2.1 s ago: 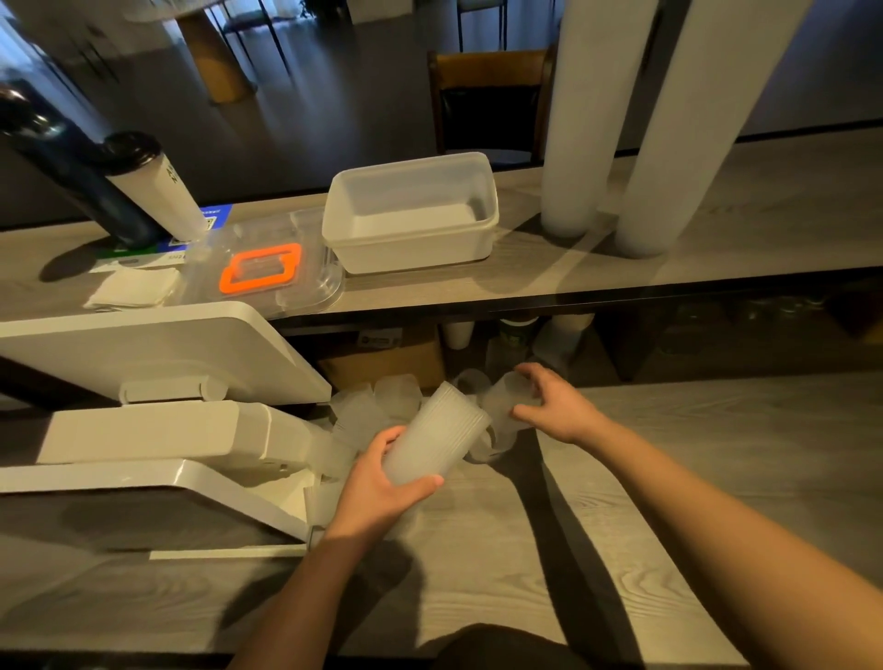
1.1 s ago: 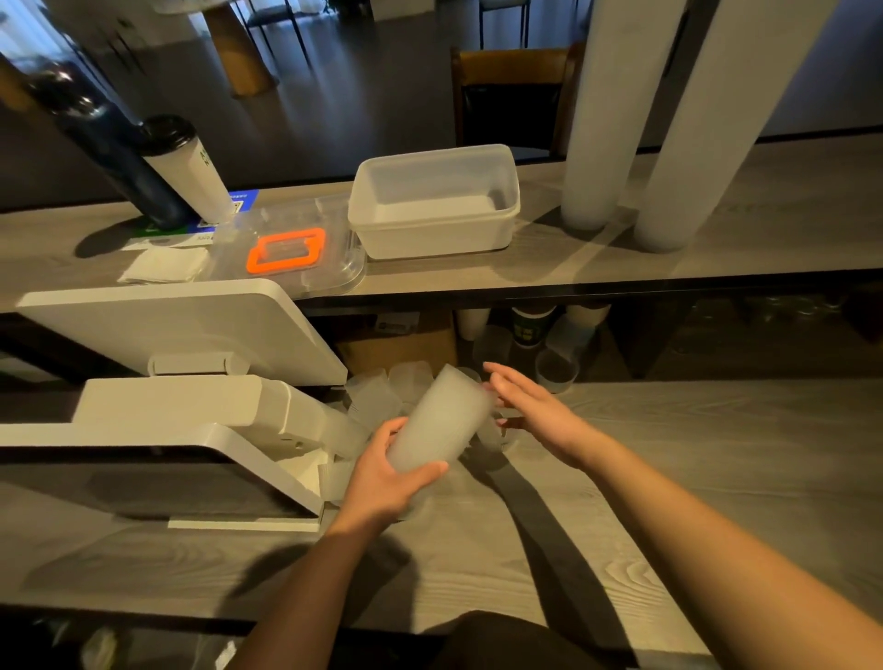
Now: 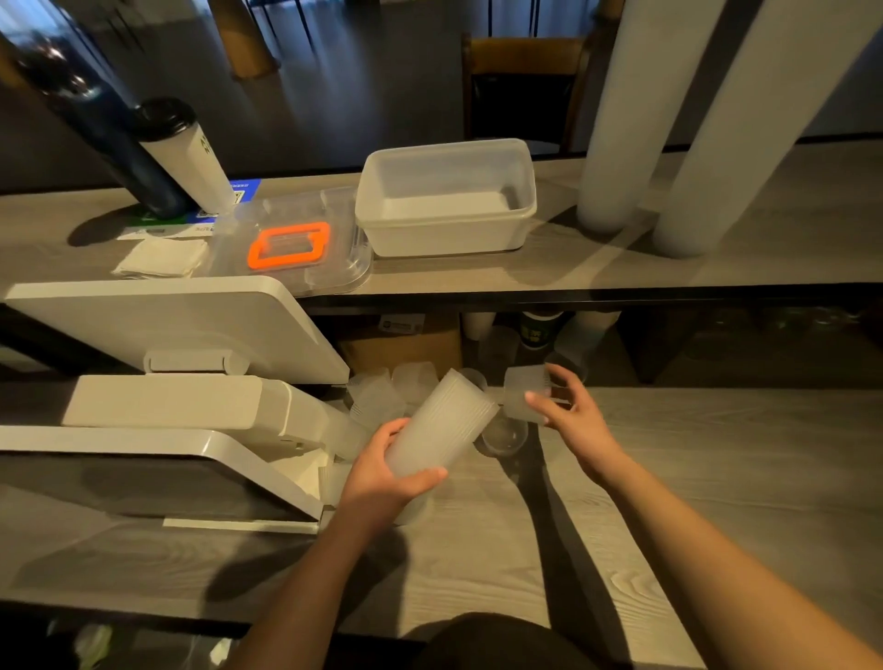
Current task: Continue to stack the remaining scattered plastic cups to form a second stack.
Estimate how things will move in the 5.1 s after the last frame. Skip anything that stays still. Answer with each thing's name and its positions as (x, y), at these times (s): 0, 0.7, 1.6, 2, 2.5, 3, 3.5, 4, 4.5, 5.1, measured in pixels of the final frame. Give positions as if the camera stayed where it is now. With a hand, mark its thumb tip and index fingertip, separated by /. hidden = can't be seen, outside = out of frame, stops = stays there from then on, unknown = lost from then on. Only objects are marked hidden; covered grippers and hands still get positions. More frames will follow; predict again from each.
stack of translucent plastic cups: (440, 430) (455, 456) (430, 432) (422, 426) (439, 442) (450, 460) (458, 448) (420, 429) (396, 409) (409, 419)
translucent ribbed plastic cup: (504, 434) (504, 434) (502, 428) (496, 434) (530, 391) (521, 413) hidden hidden hidden hidden
translucent ribbed plastic cup: (472, 383) (472, 383) (472, 383) (472, 383) (472, 383) (472, 383) (472, 383) (472, 383) (459, 384) (487, 410)
left hand: (444, 470)/(411, 420) (461, 502)/(430, 437) (434, 475)/(404, 429) (432, 469)/(397, 424) (444, 491)/(412, 430) (456, 516)/(426, 442) (466, 498)/(432, 439) (428, 462)/(400, 433) (398, 429)/(377, 412) (411, 445)/(390, 422)
right hand: (525, 394)/(544, 364) (525, 396)/(521, 363) (493, 426)/(517, 390) (496, 456)/(502, 404) (541, 375)/(529, 376) (526, 399)/(505, 373) (486, 389)/(475, 382) (474, 378)/(489, 361) (457, 419)/(473, 367) (485, 417)/(506, 386)

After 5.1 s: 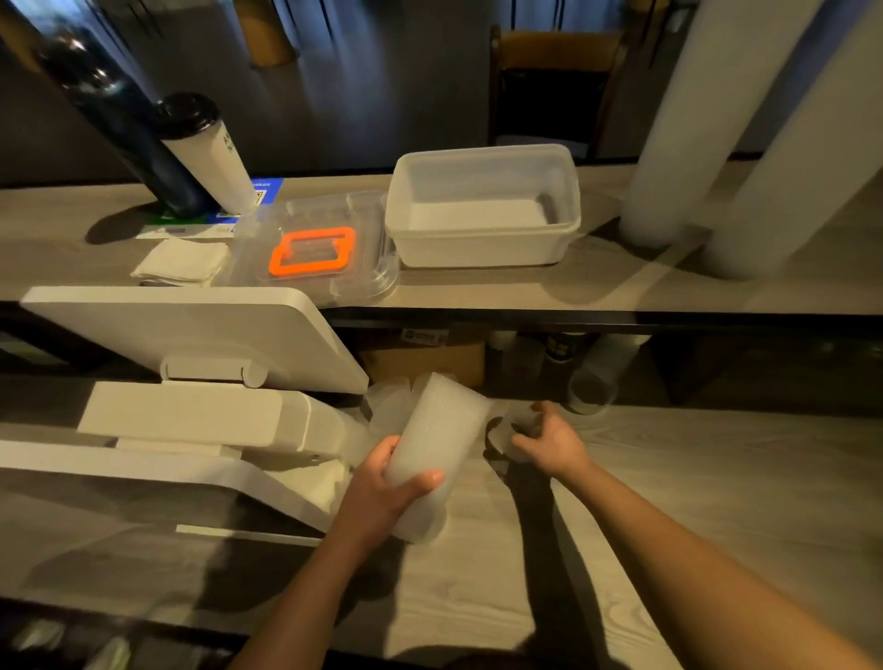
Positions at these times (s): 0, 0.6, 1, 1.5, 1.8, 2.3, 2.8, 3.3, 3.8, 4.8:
stack of translucent plastic cups: (436, 442) (497, 472) (517, 478) (512, 460) (508, 445) (507, 439) (499, 452) (496, 471) (489, 472) (480, 456)
translucent ribbed plastic cup: (516, 432) (574, 419) hidden hidden hidden hidden hidden hidden hidden hidden
translucent ribbed plastic cup: (607, 358) (607, 358) (607, 358) (607, 358) (606, 356) (590, 387) (563, 453) (568, 412) hidden hidden
translucent ribbed plastic cup: (590, 390) (590, 390) (590, 390) (590, 390) (590, 390) (578, 429) (564, 476) (576, 493) (576, 493) (579, 418)
left hand: (440, 473)/(414, 442) (503, 518)/(468, 457) (521, 535)/(481, 462) (522, 511)/(481, 450) (512, 487)/(477, 435) (509, 477)/(473, 426) (506, 495)/(471, 443) (500, 518)/(462, 456) (491, 523)/(455, 459) (485, 505)/(445, 451)
right hand: (511, 435)/(532, 402) (585, 403)/(564, 383) (569, 428)/(538, 413) (587, 396)/(607, 376) (589, 377)/(606, 392) (584, 413)/(599, 398) (554, 472)/(569, 417) (582, 402)/(568, 375) (535, 417)/(509, 398) (596, 394)/(581, 390)

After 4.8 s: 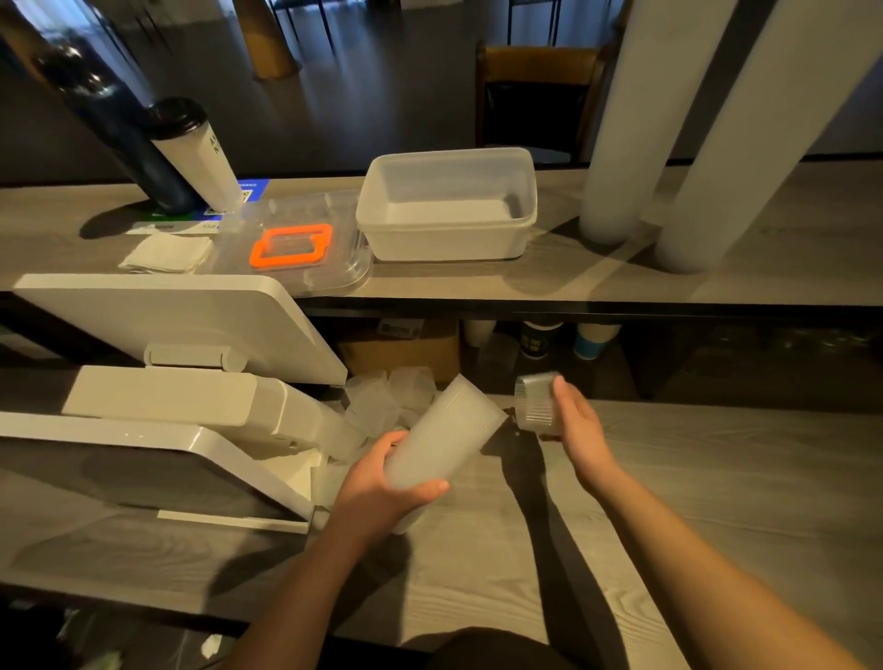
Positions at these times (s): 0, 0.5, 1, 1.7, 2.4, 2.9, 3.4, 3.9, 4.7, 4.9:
stack of translucent plastic cups: (443, 438) (468, 454) (450, 445) (413, 425) (411, 431) (413, 457) (383, 493) (320, 570) (271, 609) (267, 604)
translucent ribbed plastic cup: (498, 358) (498, 358) (498, 358) (492, 355) (489, 413) (494, 395) (456, 427) hidden hidden hidden
left hand: (444, 483)/(411, 434) (469, 506)/(435, 442) (448, 494)/(412, 443) (419, 464)/(379, 426) (420, 471)/(379, 434) (418, 509)/(382, 455) (384, 560)/(351, 492) (317, 647)/(296, 565) outside/(253, 598) outside/(250, 594)
right hand: (554, 381)/(544, 380) (545, 387)/(537, 366) (523, 381)/(508, 375) (489, 369)/(499, 382) (488, 424)/(497, 406) (498, 382)/(486, 369) (451, 415)/(445, 384) (360, 507)/(365, 466) (333, 501)/(387, 439) (341, 494)/(378, 438)

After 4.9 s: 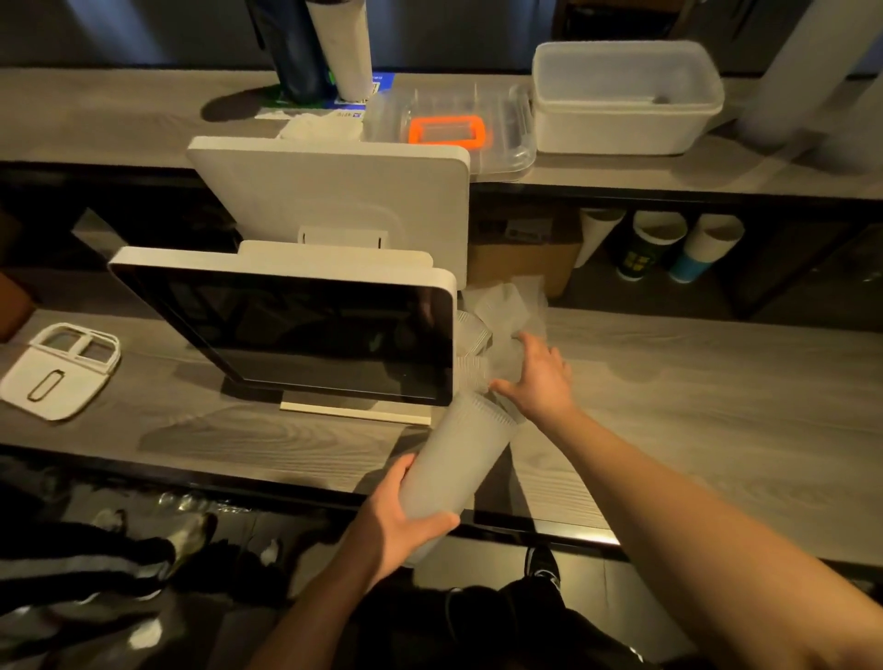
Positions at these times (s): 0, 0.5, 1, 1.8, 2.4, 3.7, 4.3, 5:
stack of translucent plastic cups: (454, 459) (459, 451) (486, 444) (495, 436) (482, 427) (514, 412) (496, 422) (496, 418)
translucent ribbed plastic cup: (506, 359) (561, 357) (599, 378) hidden hidden hidden hidden hidden
translucent ribbed plastic cup: hidden (523, 392) hidden hidden (530, 381) (544, 364) hidden hidden
translucent ribbed plastic cup: hidden hidden hidden hidden hidden (571, 406) (548, 398) (583, 353)
left hand: (460, 522)/(423, 456) (465, 515)/(433, 446) (480, 510)/(455, 437) (494, 505)/(461, 432) (508, 479)/(449, 432) (522, 477)/(473, 415) (516, 482)/(463, 425) (502, 476)/(463, 417)
right hand: (489, 379)/(519, 331) (552, 345)/(590, 329) (578, 383)/(600, 349) (567, 360)/(534, 341) (508, 407)/(533, 358) (559, 354)/(535, 348) (540, 420)/(562, 362) (595, 339)/(586, 327)

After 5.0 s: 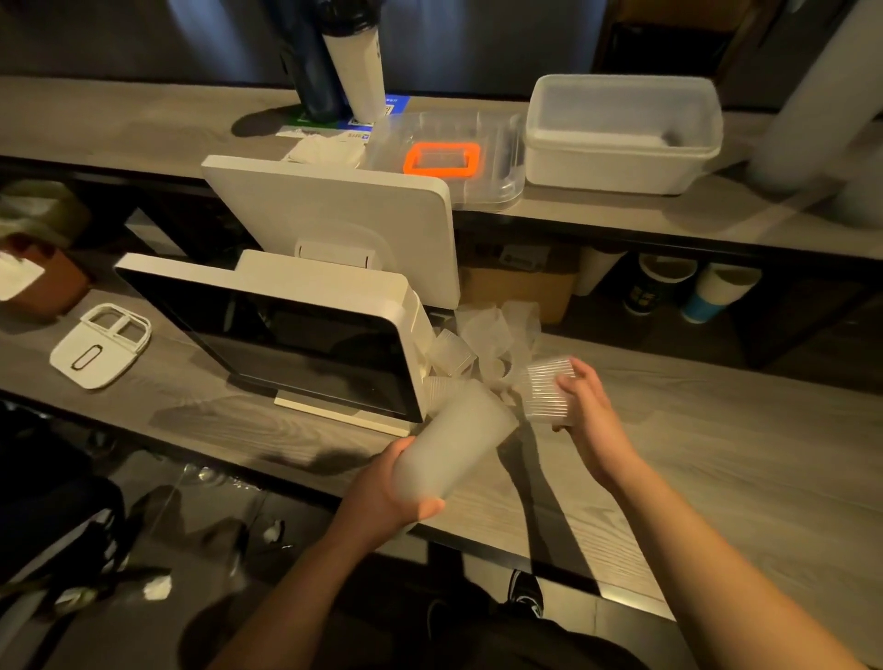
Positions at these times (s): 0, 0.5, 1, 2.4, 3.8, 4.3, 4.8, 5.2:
stack of translucent plastic cups: (451, 443) (472, 443) (454, 431) (484, 396) (467, 402) (495, 398) (465, 405) (447, 411)
translucent ribbed plastic cup: (548, 390) (526, 401) hidden hidden hidden hidden hidden hidden
translucent ribbed plastic cup: (483, 330) (483, 330) (483, 330) (529, 339) hidden hidden hidden hidden
translucent ribbed plastic cup: hidden hidden hidden hidden (556, 325) (539, 347) hidden hidden
translucent ribbed plastic cup: hidden hidden hidden hidden hidden hidden (523, 369) (500, 371)
left hand: (445, 501)/(421, 437) (457, 505)/(439, 433) (456, 487)/(419, 434) (486, 463)/(448, 404) (471, 462)/(436, 411) (480, 466)/(447, 402) (465, 472)/(427, 421) (458, 477)/(416, 430)
right hand: (558, 377)/(555, 363) (518, 398)/(514, 371) (520, 369)/(544, 354) (536, 339)/(527, 309) (570, 314)/(568, 295) (539, 342)/(527, 317) (528, 346)/(546, 323) (493, 396)/(502, 340)

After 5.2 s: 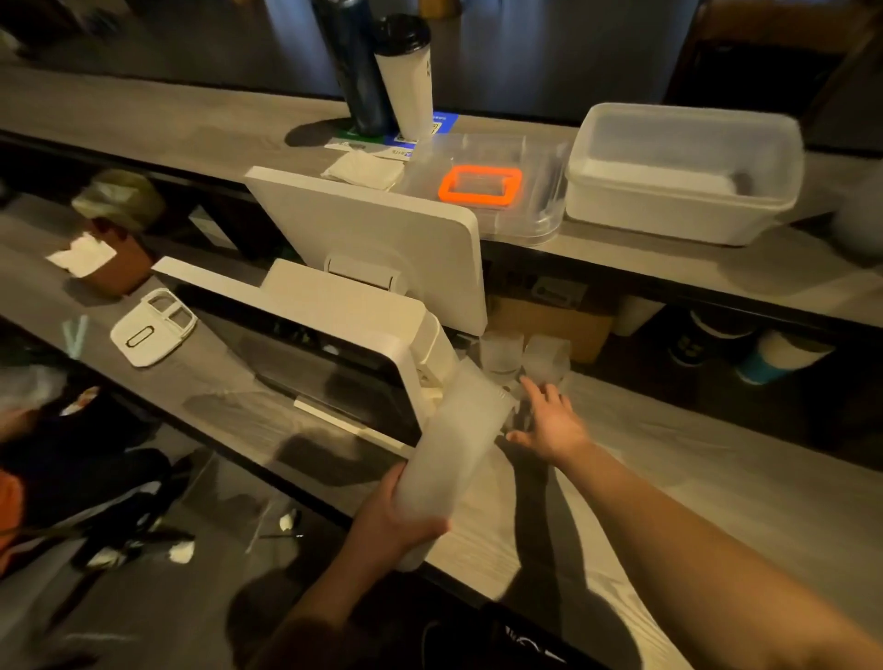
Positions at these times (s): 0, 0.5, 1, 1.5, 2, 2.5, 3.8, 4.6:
stack of translucent plastic cups: (451, 449) (464, 453) (519, 445) (550, 449) (529, 432) (490, 436) (545, 445) (547, 435)
translucent ribbed plastic cup: (517, 410) (548, 429) (613, 380) hidden hidden hidden hidden hidden
translucent ribbed plastic cup: (546, 359) (546, 359) (546, 359) (546, 359) (547, 357) (547, 356) (657, 393) hidden
left hand: (451, 523)/(417, 463) (459, 522)/(428, 459) (503, 516)/(476, 446) (521, 516)/(501, 443) (535, 497)/(501, 448) (512, 492)/(468, 448) (527, 518)/(498, 443) (532, 503)/(502, 440)
right hand: (506, 435)/(525, 376) (538, 449)/(549, 403) (624, 362)/(612, 346) (617, 386)/(593, 377) (604, 393)/(575, 394) (536, 367)/(567, 332) (672, 378)/(667, 355) (651, 407)/(656, 390)

